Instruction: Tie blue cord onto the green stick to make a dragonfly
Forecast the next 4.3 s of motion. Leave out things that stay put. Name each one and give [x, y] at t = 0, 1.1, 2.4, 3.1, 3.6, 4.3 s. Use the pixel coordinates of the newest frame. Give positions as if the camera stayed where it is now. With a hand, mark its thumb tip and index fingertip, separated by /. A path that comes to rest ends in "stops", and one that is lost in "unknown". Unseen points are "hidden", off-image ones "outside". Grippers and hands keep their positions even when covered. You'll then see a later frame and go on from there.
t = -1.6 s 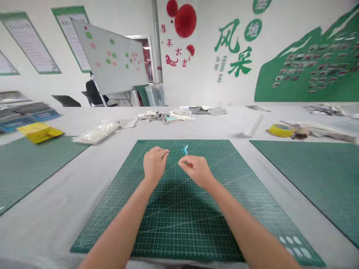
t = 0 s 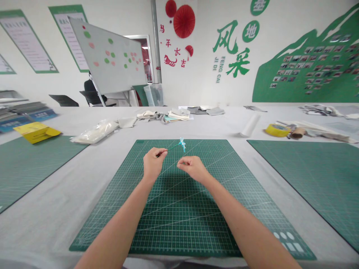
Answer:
green stick with blue cord dragonfly: [181, 144] [185, 148] [191, 167] [200, 171] [185, 145] [176, 156]
left hand: [166, 151]/[168, 151] [167, 154]/[170, 154] [176, 160]/[178, 161] [181, 163]/[183, 165] [166, 151]/[168, 151] [169, 155]/[171, 157]
right hand: [178, 165]/[178, 168] [175, 168]/[175, 174] [188, 154]/[184, 156] [189, 153]/[189, 155] [178, 164]/[178, 168] [181, 159]/[177, 161]

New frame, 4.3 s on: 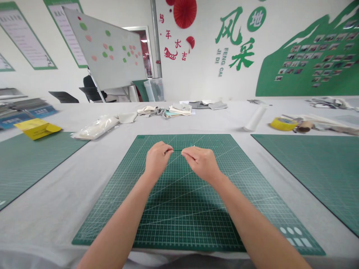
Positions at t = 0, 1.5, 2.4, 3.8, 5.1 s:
green stick with blue cord dragonfly: [178, 151] [190, 142] [187, 148] [196, 149] [196, 167]
left hand: [171, 150]/[173, 152] [171, 147]/[171, 148] [169, 150]/[172, 151] [175, 150]/[175, 152] [179, 158]/[181, 161]
right hand: [184, 154]/[179, 156] [185, 156]/[186, 159] [180, 160]/[179, 165] [185, 155]/[186, 158] [191, 146]/[190, 150]

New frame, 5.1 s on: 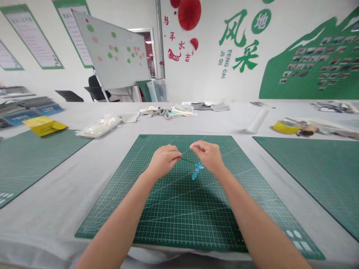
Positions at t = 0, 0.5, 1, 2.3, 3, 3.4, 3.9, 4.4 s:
green stick with blue cord dragonfly: [197, 167] [203, 156] [189, 139] [203, 157] [190, 144] [192, 150] [199, 169] [197, 144]
left hand: [180, 157]/[182, 160] [181, 154]/[181, 156] [170, 146]/[171, 147] [181, 155]/[183, 156] [170, 149]/[173, 149] [173, 152]/[176, 154] [181, 159]/[184, 163] [178, 151]/[181, 148]
right hand: [192, 146]/[191, 150] [190, 150]/[191, 153] [178, 162]/[180, 166] [188, 152]/[189, 154] [180, 159]/[178, 164] [181, 157]/[178, 161] [192, 149]/[192, 152] [185, 157]/[186, 159]

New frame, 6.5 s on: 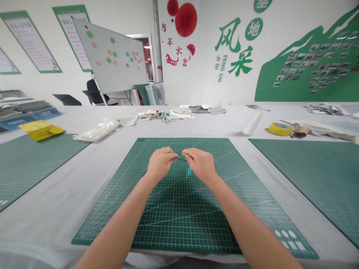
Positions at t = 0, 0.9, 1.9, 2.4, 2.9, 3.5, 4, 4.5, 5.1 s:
green stick with blue cord dragonfly: [188, 164] [194, 147] [179, 136] stops
left hand: [176, 158]/[179, 159] [177, 156]/[180, 154] [173, 153]/[172, 150] stops
right hand: [185, 153]/[182, 155] [183, 160]/[185, 161] [185, 156]/[185, 160] [181, 162]/[182, 164] [181, 161]/[182, 165] stops

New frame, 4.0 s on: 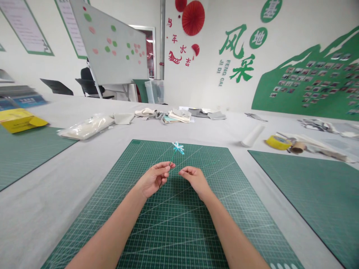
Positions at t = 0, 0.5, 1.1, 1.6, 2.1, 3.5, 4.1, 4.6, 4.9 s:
green stick with blue cord dragonfly: [177, 148] [178, 147] [178, 148] [149, 130] [183, 147] [185, 153] [184, 152] [180, 161] [183, 172]
left hand: [171, 168]/[171, 164] [172, 168]/[172, 164] [171, 167]/[171, 163] [147, 151]/[147, 147] [173, 165]/[174, 162] [172, 168]/[174, 164] [169, 166]/[171, 162] [163, 165]/[168, 163] [165, 168]/[171, 169]
right hand: [180, 172]/[180, 176] [182, 171]/[182, 176] [181, 172]/[181, 176] [198, 171]/[199, 174] [174, 168]/[175, 155] [180, 169]/[178, 165] [177, 170]/[169, 171] [176, 175]/[172, 175] [187, 168]/[181, 165]

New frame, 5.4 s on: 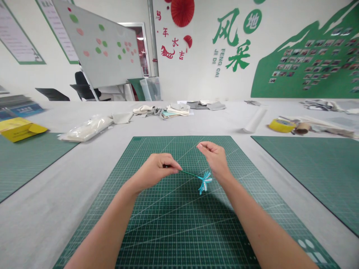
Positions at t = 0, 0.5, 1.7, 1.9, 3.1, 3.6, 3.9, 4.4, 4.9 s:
green stick with blue cord dragonfly: [203, 179] [187, 144] [191, 181] [197, 187] [182, 146] [190, 176] [202, 184] [193, 154] [190, 149]
left hand: [179, 170]/[184, 172] [168, 153]/[169, 151] [171, 169]/[177, 173] [175, 172]/[180, 177] [162, 152]/[165, 151] [173, 164]/[178, 168] [179, 170]/[183, 174] [172, 161]/[176, 159] [171, 160]/[173, 157]
right hand: [199, 145]/[197, 148] [184, 161]/[183, 167] [196, 150]/[193, 154] [197, 147]/[195, 150] [173, 178]/[173, 185] [192, 153]/[189, 157] [196, 148]/[194, 151] [192, 154]/[187, 155] [202, 148]/[198, 148]

